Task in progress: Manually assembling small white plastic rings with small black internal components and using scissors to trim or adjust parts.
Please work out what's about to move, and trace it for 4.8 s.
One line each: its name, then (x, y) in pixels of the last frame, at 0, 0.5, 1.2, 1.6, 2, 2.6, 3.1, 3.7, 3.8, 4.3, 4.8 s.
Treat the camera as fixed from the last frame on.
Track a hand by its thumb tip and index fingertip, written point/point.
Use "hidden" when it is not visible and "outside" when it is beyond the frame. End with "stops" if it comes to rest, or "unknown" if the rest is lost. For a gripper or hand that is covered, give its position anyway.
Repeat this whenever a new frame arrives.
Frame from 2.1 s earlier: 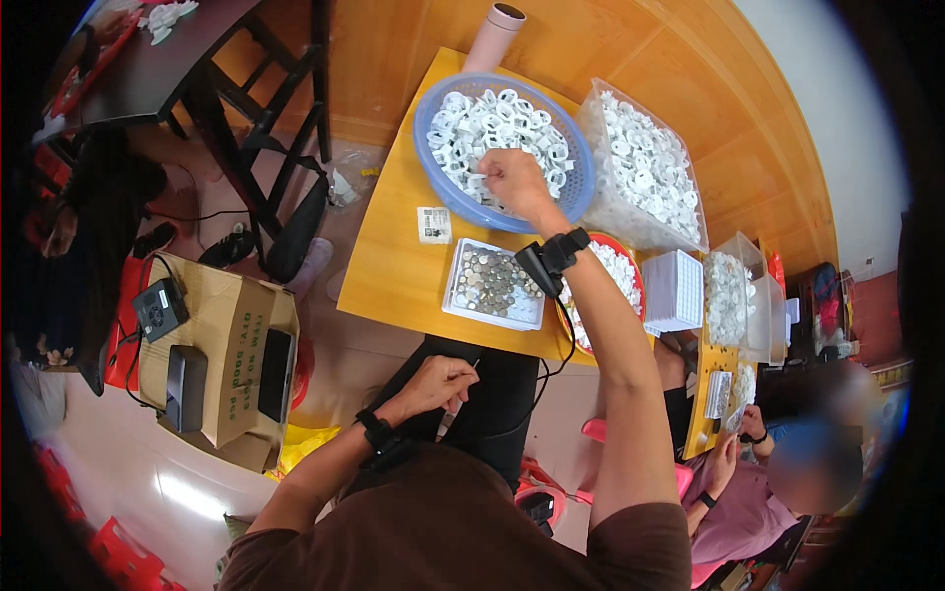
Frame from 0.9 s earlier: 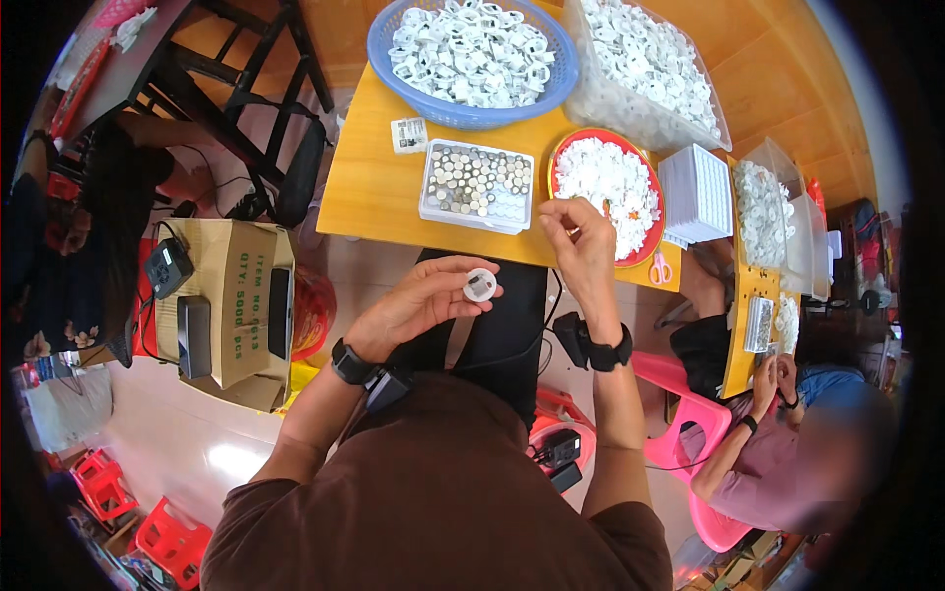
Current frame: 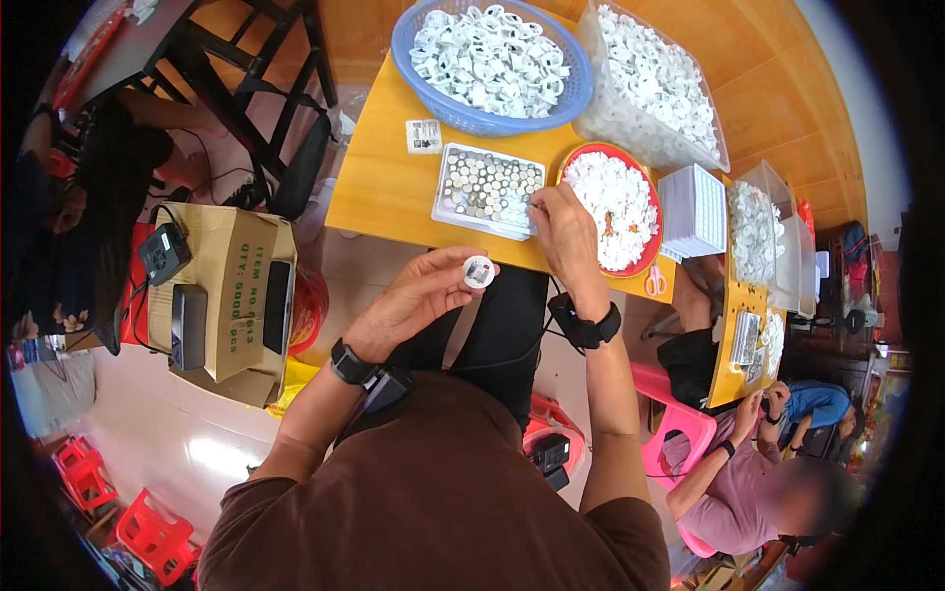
white plastic ring housing: (478, 272) (483, 271) (483, 280) (479, 274) (469, 273) (468, 273) (464, 270) (471, 275) (471, 276) (474, 286) (485, 291)
silver button battery: (529, 205) (494, 272) hidden hidden hidden hidden hidden hidden hidden hidden hidden
silver button battery: hidden hidden hidden hidden hidden (521, 197) (503, 227) (476, 273) (476, 276) hidden hidden
left hand: (460, 271)/(480, 253) (465, 269)/(483, 255) (470, 276)/(484, 264) (464, 270)/(480, 257) (452, 268)/(467, 256) stops
right hand: (534, 211)/(539, 206) (502, 274)/(502, 265) (495, 287)/(498, 281) (525, 274)/(526, 264) (529, 207)/(538, 201) (523, 202)/(535, 202) (499, 251)/(501, 244) (485, 278)/(490, 271) (484, 279)/(488, 272) (484, 291)/(486, 283) (496, 294)/(501, 288)

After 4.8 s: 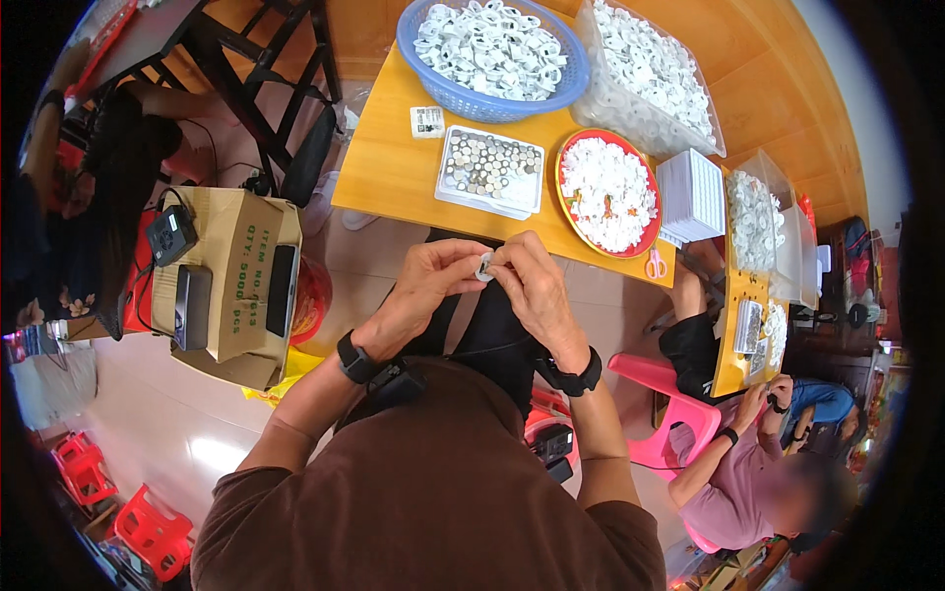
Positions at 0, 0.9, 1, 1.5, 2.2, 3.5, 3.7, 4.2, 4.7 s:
small white plastic cover: hidden hidden hidden hidden hidden (593, 206) (606, 201) (589, 216) (551, 243)
right hand: (497, 268)/(501, 262) (488, 274)/(492, 266) (492, 272)/(497, 261) (488, 268)/(492, 259) (484, 272)/(491, 258) (598, 215)/(601, 209) (610, 207)/(612, 203) (593, 218)/(591, 210) (558, 248)/(556, 233)

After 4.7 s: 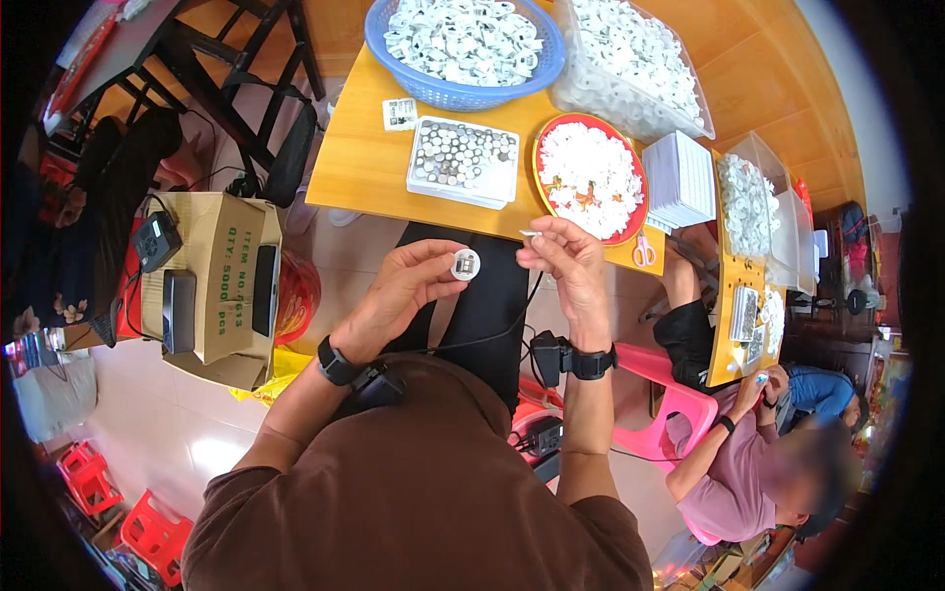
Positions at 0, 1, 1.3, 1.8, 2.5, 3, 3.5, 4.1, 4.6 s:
white plastic ring housing: (465, 264) (467, 278) (468, 279) (469, 287) (472, 282) (473, 284) (474, 288) (472, 292) (468, 262)
small white plastic cover: (530, 233) (470, 278) (469, 279) hidden hidden hidden hidden hidden hidden
left hand: (450, 256)/(462, 249) (454, 265)/(470, 260) (455, 266)/(471, 261) (467, 280)/(475, 269) (474, 276)/(475, 272) (467, 277)/(472, 267) (459, 288)/(479, 272) (456, 295)/(469, 277) (459, 271)/(467, 255)
right hand: (538, 239)/(535, 223) (484, 279)/(484, 270) (483, 280)/(483, 272) (479, 284)/(479, 274) (480, 281)/(481, 275) (485, 278)/(487, 273) (483, 282)/(482, 276) (480, 286)/(480, 279) (474, 275)/(479, 270)

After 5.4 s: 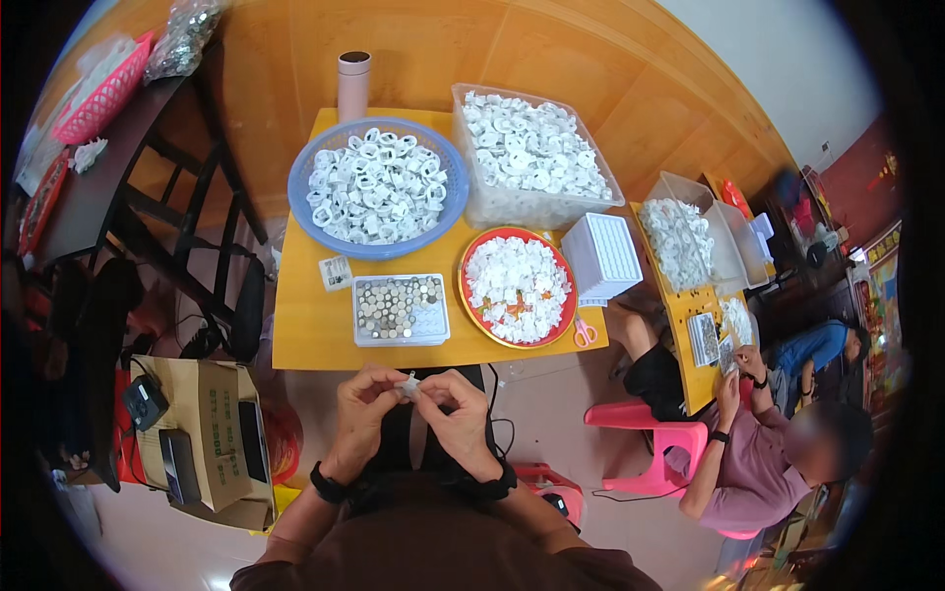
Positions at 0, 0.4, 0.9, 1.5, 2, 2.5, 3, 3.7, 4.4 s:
white plastic ring housing: hidden hidden hidden hidden (379, 224) (386, 188) (405, 186) (417, 383) (422, 395)
left hand: (402, 393)/(402, 381) (422, 413)/(419, 412) (422, 408)/(420, 413) (424, 405)/(426, 408) (424, 404)/(427, 407) (424, 402)/(425, 407) (424, 401)/(425, 405) (392, 375)/(411, 358) (408, 391)/(415, 374)
right hand: (418, 391)/(421, 387) (543, 258)/(541, 258) (552, 163)/(552, 154) (412, 209)/(407, 202) (379, 236)/(373, 224) (391, 181)/(383, 178) (397, 191)/(399, 175) (429, 391)/(429, 368) (421, 409)/(431, 381)

